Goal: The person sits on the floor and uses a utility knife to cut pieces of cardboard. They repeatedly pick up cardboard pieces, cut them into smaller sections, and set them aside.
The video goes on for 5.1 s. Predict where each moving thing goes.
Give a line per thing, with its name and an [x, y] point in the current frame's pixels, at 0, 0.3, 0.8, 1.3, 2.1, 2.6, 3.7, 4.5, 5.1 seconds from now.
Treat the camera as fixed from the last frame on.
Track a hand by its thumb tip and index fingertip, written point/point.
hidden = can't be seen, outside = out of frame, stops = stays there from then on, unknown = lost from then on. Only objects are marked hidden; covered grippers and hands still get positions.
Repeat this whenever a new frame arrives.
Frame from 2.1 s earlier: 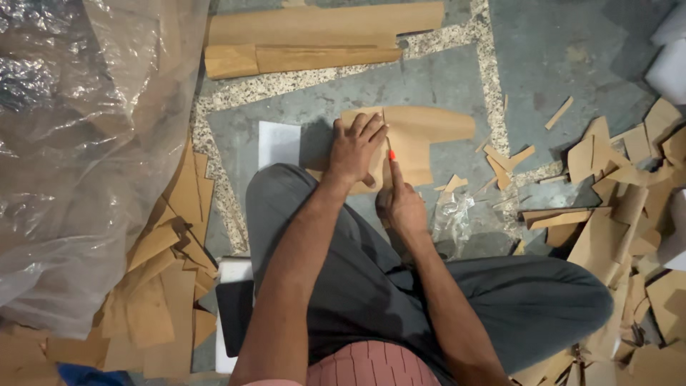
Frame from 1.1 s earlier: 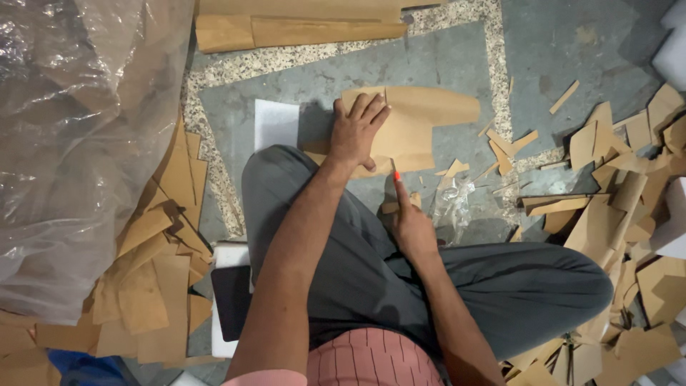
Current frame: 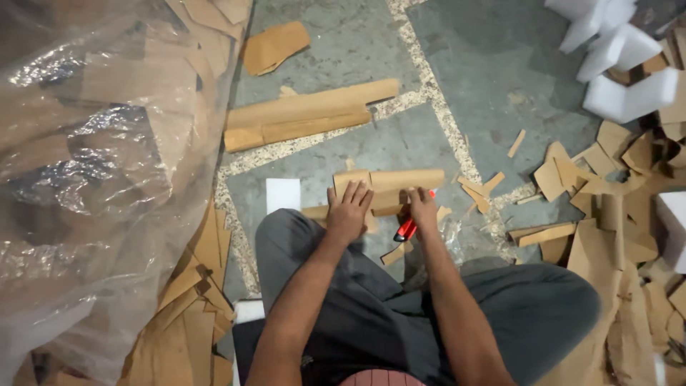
wide brown cardboard piece: [405, 188] [403, 188] [405, 183] [420, 181] [399, 213] [383, 221] [378, 217] [372, 212] [388, 224]
left hand: [363, 226]/[370, 191] [360, 205]/[366, 185] [362, 211]/[363, 185] [362, 212]/[359, 187] [373, 219]/[371, 210] [344, 207]/[361, 199] [356, 213]/[376, 207] [365, 214]/[381, 210] [382, 223]/[389, 221]
right hand: [412, 191]/[409, 191] [404, 196]/[402, 204] [407, 190]/[405, 197] [426, 193]/[428, 198] [417, 216]/[433, 194] [403, 225]/[404, 225] [393, 241]/[396, 213] [367, 263]/[387, 214] [407, 220]/[405, 223]

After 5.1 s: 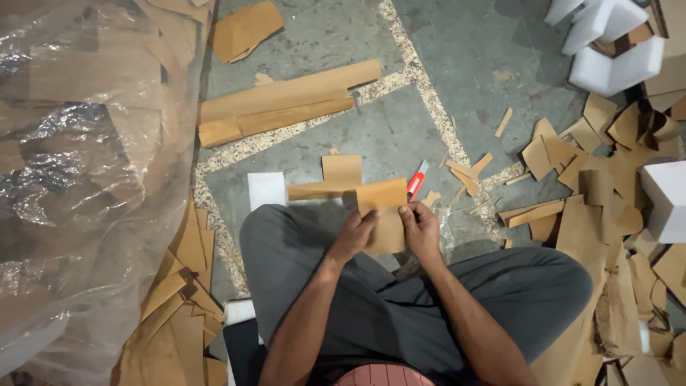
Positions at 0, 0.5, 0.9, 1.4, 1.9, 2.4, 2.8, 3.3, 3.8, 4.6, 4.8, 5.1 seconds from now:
wide brown cardboard piece: [383, 213] [385, 214] [385, 212] [367, 199] [379, 206] [370, 192] [371, 192] [382, 214] [389, 204] [364, 197] stops
left hand: [378, 212]/[385, 210] [377, 208]/[379, 216] [376, 209]/[381, 210] [357, 199]/[361, 200] [369, 206]/[373, 206] [363, 195]/[361, 187] [360, 194]/[360, 190] [372, 208]/[374, 204] [351, 191]/[370, 185] [350, 199]/[367, 194] [351, 199]/[373, 193] [349, 198]/[372, 191]
right hand: [403, 207]/[401, 211] [405, 207]/[401, 216] [402, 206]/[402, 216] [390, 218]/[387, 226] [396, 209]/[394, 216] [392, 209]/[390, 216] [390, 210]/[390, 220] [394, 208]/[389, 207] [401, 208]/[396, 203] [373, 229]/[365, 200] [368, 231]/[365, 199] [368, 234]/[362, 203]

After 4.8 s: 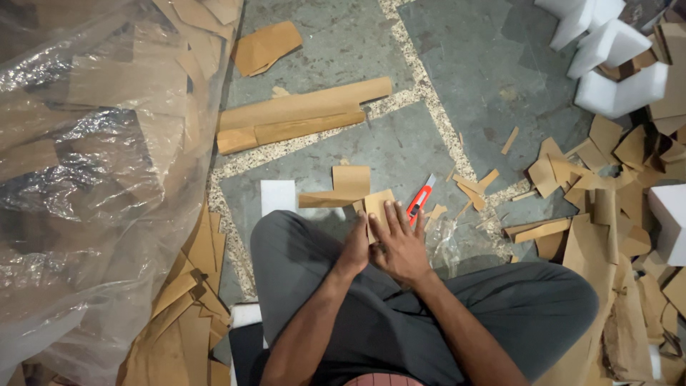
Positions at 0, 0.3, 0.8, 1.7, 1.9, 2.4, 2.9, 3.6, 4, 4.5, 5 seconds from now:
wide brown cardboard piece: [376, 212] [376, 212] [375, 211] [393, 225] [394, 227] [389, 220] [379, 212] [380, 209] [385, 211] [401, 204] [404, 211]
left hand: [360, 214]/[382, 209] [358, 213]/[381, 207] [363, 211]/[381, 209] [384, 217]/[384, 217] [387, 218]/[383, 219] [376, 214]/[379, 210] [366, 209]/[364, 202] [367, 207]/[372, 214] [366, 206]/[376, 214] [388, 221]/[390, 231] [388, 224]/[389, 234]
right hand: [377, 246]/[374, 214] [376, 249]/[371, 217] [375, 249]/[374, 214] [415, 207]/[410, 214] [413, 207]/[409, 213] [404, 212]/[405, 226] [397, 220]/[401, 236] [389, 225]/[387, 236] [382, 227]/[381, 231] [395, 218]/[389, 232] [419, 213]/[412, 221]

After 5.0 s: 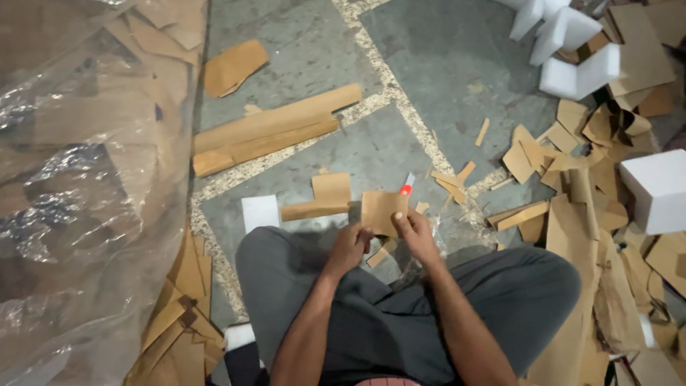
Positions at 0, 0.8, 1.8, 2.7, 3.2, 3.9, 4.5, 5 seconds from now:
L-shaped brown cardboard piece: [329, 195] [329, 195] [329, 195] [351, 201] [364, 203] [379, 231] [362, 202] [359, 210]
left hand: [369, 227]/[371, 237] [352, 222]/[354, 233] [353, 219]/[350, 218] [340, 208]/[344, 201] [342, 212]/[339, 209] [359, 227]/[359, 223] [339, 209]/[341, 219] [330, 212]/[343, 207]
right hand: [398, 213]/[393, 221] [413, 224]/[414, 225] [420, 216]/[419, 205] [389, 198]/[373, 203] [401, 198]/[397, 193] [398, 203]/[395, 194] [404, 202]/[387, 194] [374, 211]/[374, 211]

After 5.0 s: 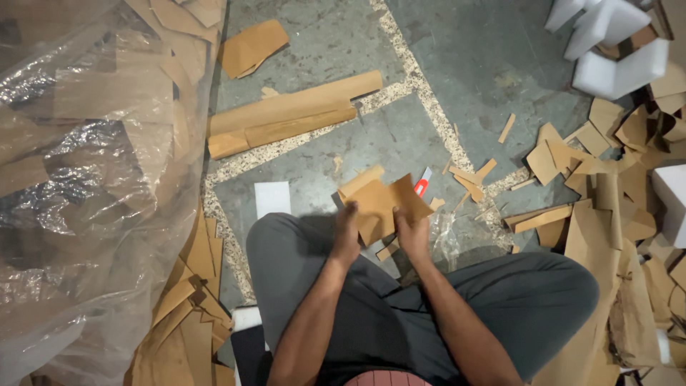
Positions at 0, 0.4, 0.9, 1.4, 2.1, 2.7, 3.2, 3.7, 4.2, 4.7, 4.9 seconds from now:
L-shaped brown cardboard piece: [381, 205] [363, 205] [367, 201] [366, 198] [372, 200] [392, 209] [390, 206] [377, 194] [373, 192] [399, 212] [396, 215]
left hand: [352, 205]/[364, 201] [342, 200]/[361, 195] [331, 198]/[371, 193] [343, 201]/[369, 194] [359, 206]/[373, 204] [378, 213]/[378, 217] [376, 209]/[375, 217] [363, 201]/[364, 211] [359, 196]/[363, 203] [382, 213]/[382, 217] [379, 204]/[383, 210]
right hand: [397, 207]/[396, 207] [388, 231]/[373, 202] [368, 244]/[370, 205] [356, 248]/[370, 203] [380, 228]/[386, 199] [409, 198]/[408, 207] [407, 202]/[404, 216] [397, 208]/[399, 222] [395, 212]/[395, 229] [408, 209]/[401, 208] [407, 214]/[402, 208]

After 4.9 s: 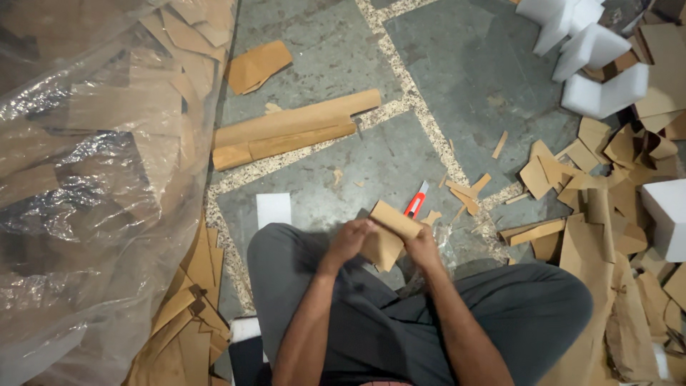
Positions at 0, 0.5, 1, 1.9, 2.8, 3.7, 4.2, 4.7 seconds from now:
L-shaped brown cardboard piece: [388, 234] [386, 222] [374, 228] [370, 227] [383, 240] [384, 235] [373, 223] [370, 221]
left hand: [371, 222]/[375, 228] [370, 231]/[378, 234] [358, 226]/[371, 222] [350, 222]/[370, 216] [374, 234]/[382, 238] [374, 232]/[375, 242] [361, 223]/[362, 217] [358, 221]/[358, 224]
right hand: [399, 232]/[394, 226] [401, 225]/[400, 227] [388, 235]/[389, 210] [361, 257]/[369, 217] [406, 220]/[400, 229] [399, 222]/[397, 232] [390, 229]/[391, 242] [391, 232]/[390, 240]

